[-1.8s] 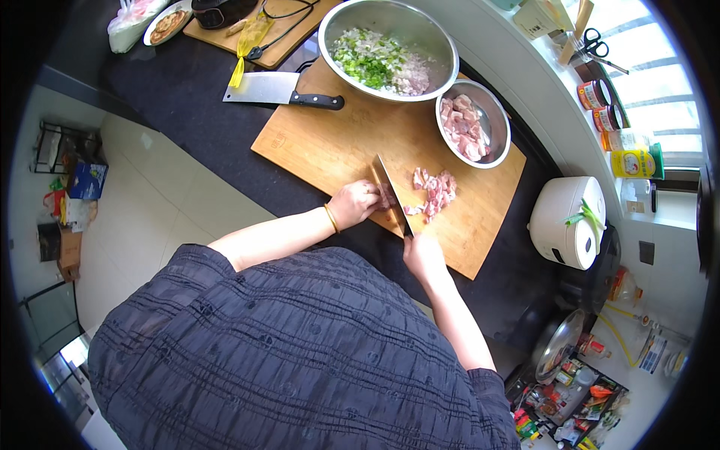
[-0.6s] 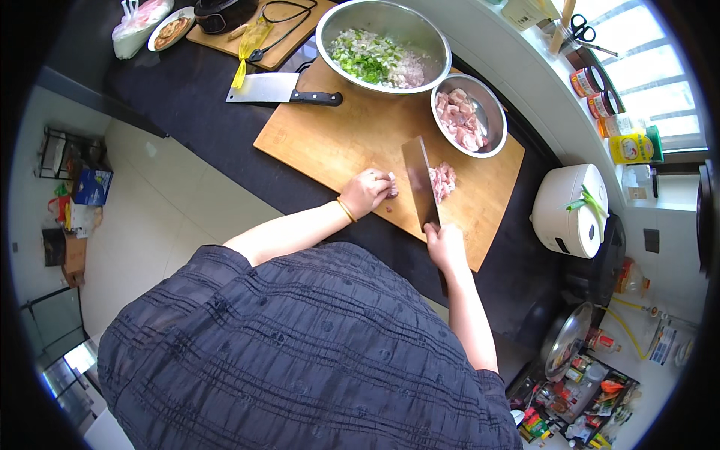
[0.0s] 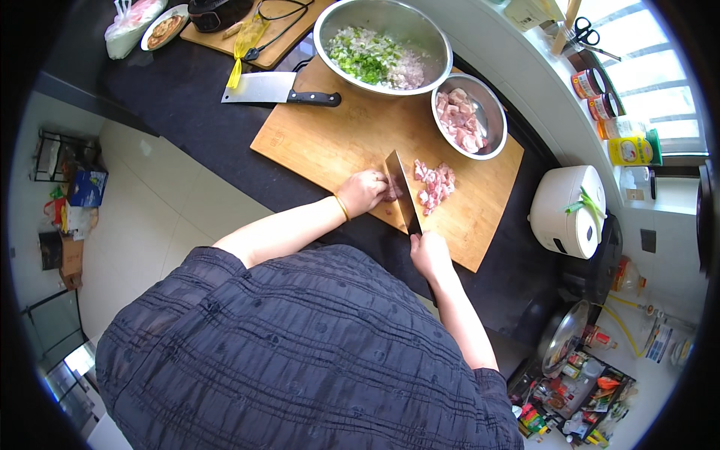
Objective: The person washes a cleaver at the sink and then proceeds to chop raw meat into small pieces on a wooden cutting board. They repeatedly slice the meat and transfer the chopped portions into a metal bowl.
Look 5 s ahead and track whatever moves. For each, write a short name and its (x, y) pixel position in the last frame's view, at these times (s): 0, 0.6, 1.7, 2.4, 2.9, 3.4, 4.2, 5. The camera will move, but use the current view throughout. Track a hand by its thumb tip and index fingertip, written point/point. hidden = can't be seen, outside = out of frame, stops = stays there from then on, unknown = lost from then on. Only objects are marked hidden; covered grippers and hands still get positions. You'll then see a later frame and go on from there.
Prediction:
cleaver with brown wooden handle: (403, 196) (401, 191) (401, 197) (397, 189) (412, 187) (401, 195) (393, 154) (412, 194)
right hand: (412, 236)/(417, 241) (409, 227)/(415, 231) (411, 239)/(415, 244) (406, 229)/(412, 231) (417, 227)/(424, 231) (408, 238)/(413, 243) (397, 195)/(403, 203) (419, 234)/(422, 238)

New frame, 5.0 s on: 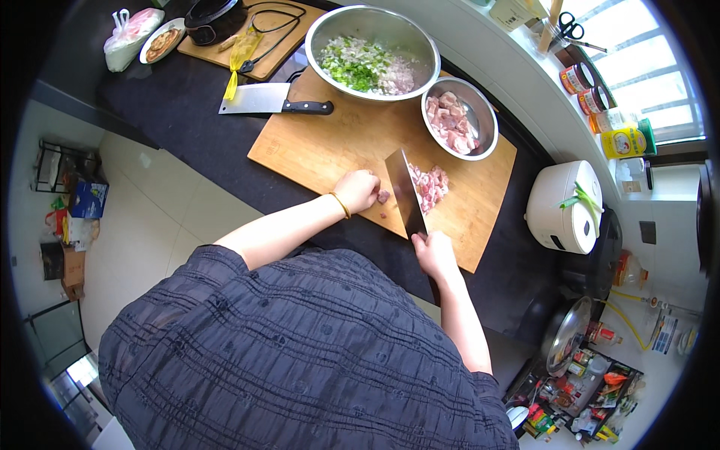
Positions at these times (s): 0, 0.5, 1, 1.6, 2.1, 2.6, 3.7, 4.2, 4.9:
cleaver with brown wooden handle: (406, 197) (399, 200) (384, 165) (418, 184) (408, 190) (394, 191) (416, 178) (389, 190) (369, 157)
left hand: (376, 192)/(374, 189) (380, 205)/(382, 201) (379, 198)/(384, 193) (383, 192)/(382, 188) (375, 178)/(372, 171) (376, 193)/(377, 186) stops
right hand: (414, 236)/(418, 240) (411, 237)/(416, 241) (391, 204)/(403, 209) (416, 221)/(419, 233) (411, 226)/(417, 238) (406, 230)/(410, 234) (415, 215)/(421, 223) (403, 229)/(410, 235) (386, 200)/(388, 202)

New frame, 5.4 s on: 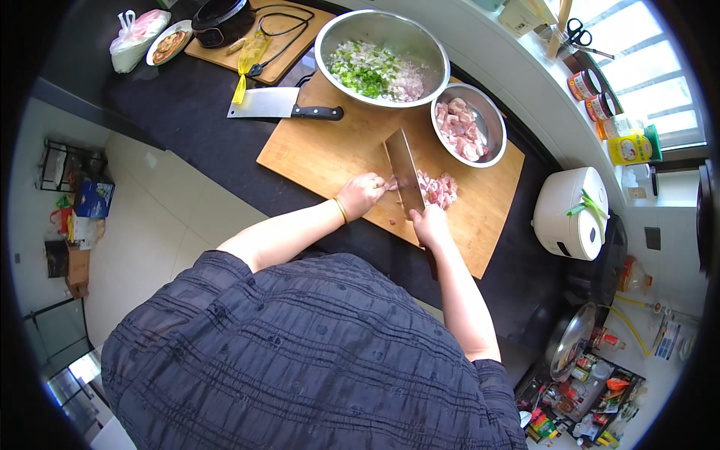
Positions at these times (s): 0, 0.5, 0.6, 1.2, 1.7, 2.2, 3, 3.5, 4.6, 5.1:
cleaver with brown wooden handle: (405, 174) (410, 188) (405, 190) (398, 176) (395, 195) (390, 197) (366, 172) (422, 182) (393, 191) (391, 189)
small strip of raw pork: (389, 186) (390, 184) (388, 184) (387, 193) (374, 190) (372, 190) (370, 191) hidden hidden hidden
left hand: (380, 193)/(386, 187) (379, 190)/(383, 185) (379, 190)/(381, 187) (376, 208)/(383, 205) (370, 194)/(371, 191) (368, 196)/(373, 193) (366, 199)/(370, 193) (390, 188)/(390, 181) (376, 195)/(382, 191) (376, 196)/(383, 190)
right hand: (410, 211)/(421, 213) (421, 224)/(430, 227) (419, 226)/(429, 228) (410, 211)/(419, 211) (410, 235)/(416, 238) (408, 234)/(416, 239) (391, 210)/(394, 211) (424, 225)/(429, 223) (409, 227)/(416, 232) (408, 223)/(415, 227)

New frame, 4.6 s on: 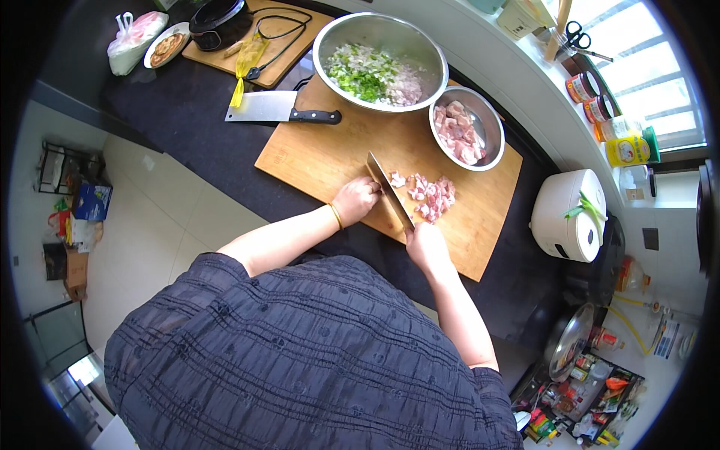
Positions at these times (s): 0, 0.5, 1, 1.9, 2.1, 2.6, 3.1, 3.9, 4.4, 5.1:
cleaver with brown wooden handle: (390, 195) (389, 192) (386, 168) (397, 178) (401, 168) (400, 192) (408, 174) (440, 195) (417, 219) (434, 236)
pile of diced raw pork: (433, 196) (433, 196) (433, 196) (433, 196) (433, 196) (433, 196) (433, 196) (424, 199) (413, 191) hidden
left hand: (374, 198)/(380, 194) (374, 199)/(381, 193) (373, 197)/(377, 193) (391, 208)/(395, 204) (391, 217)/(395, 211) (383, 206)/(381, 202) (380, 212)/(380, 208) (403, 204)/(412, 187) (398, 192)/(399, 185) (424, 205)/(416, 195)
right hand: (407, 230)/(414, 235) (406, 226)/(413, 230) (396, 204)/(405, 213) (405, 217)/(411, 221) (407, 208)/(412, 216) (409, 231)/(415, 233) (404, 209)/(409, 212) (448, 233)/(449, 236) (431, 253)/(445, 243) (459, 270)/(467, 264)

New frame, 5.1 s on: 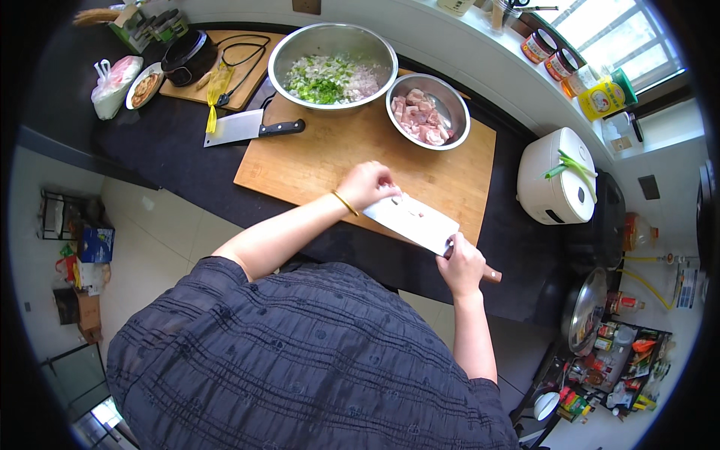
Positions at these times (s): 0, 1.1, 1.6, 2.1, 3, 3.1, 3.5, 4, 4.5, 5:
cleaver with brown wooden handle: (413, 222) (441, 220) (449, 221) (458, 230) (457, 218) (456, 215) (417, 197) (373, 190) (396, 196) (379, 200)
chunks of raw pork belly: hidden hidden (415, 109) (421, 109) (406, 107) (403, 108) (350, 182) (351, 175) (354, 191) (353, 190)
left hand: (396, 193)/(387, 185) (390, 200)/(393, 189) (418, 113)/(420, 114) (417, 119)/(418, 115) (410, 106)/(412, 105) (406, 108)/(409, 108) (346, 160)/(347, 152) (351, 196)/(353, 186) (355, 201)/(354, 190) (351, 204)/(358, 196)
right hand: (446, 252)/(451, 244) (457, 260)/(460, 258) (447, 264)/(447, 269) (453, 273)/(452, 278) (451, 261)/(450, 267) (449, 258)/(448, 265) (420, 242)/(419, 251) (385, 228)/(387, 235) (402, 235)/(405, 238) (396, 240)/(399, 242)

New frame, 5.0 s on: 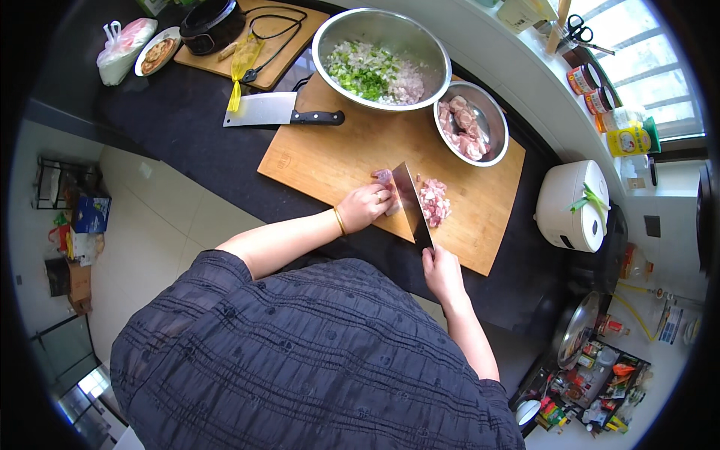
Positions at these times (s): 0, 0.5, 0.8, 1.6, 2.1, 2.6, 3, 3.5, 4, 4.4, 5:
cleaver with brown wooden handle: (413, 208) (412, 208) (410, 208) (399, 177) (404, 196) (411, 200) (405, 195) (403, 188) (397, 186) (400, 164) (404, 190)
right hand: (426, 251)/(428, 252) (425, 251)/(426, 253) (424, 251)/(426, 253) (408, 217)/(411, 221) (411, 234)/(414, 237) (419, 241)/(421, 245) (414, 236)/(419, 240) (413, 229)/(418, 233) (412, 230)/(413, 229) (407, 207)/(412, 213) (411, 229)/(416, 232)

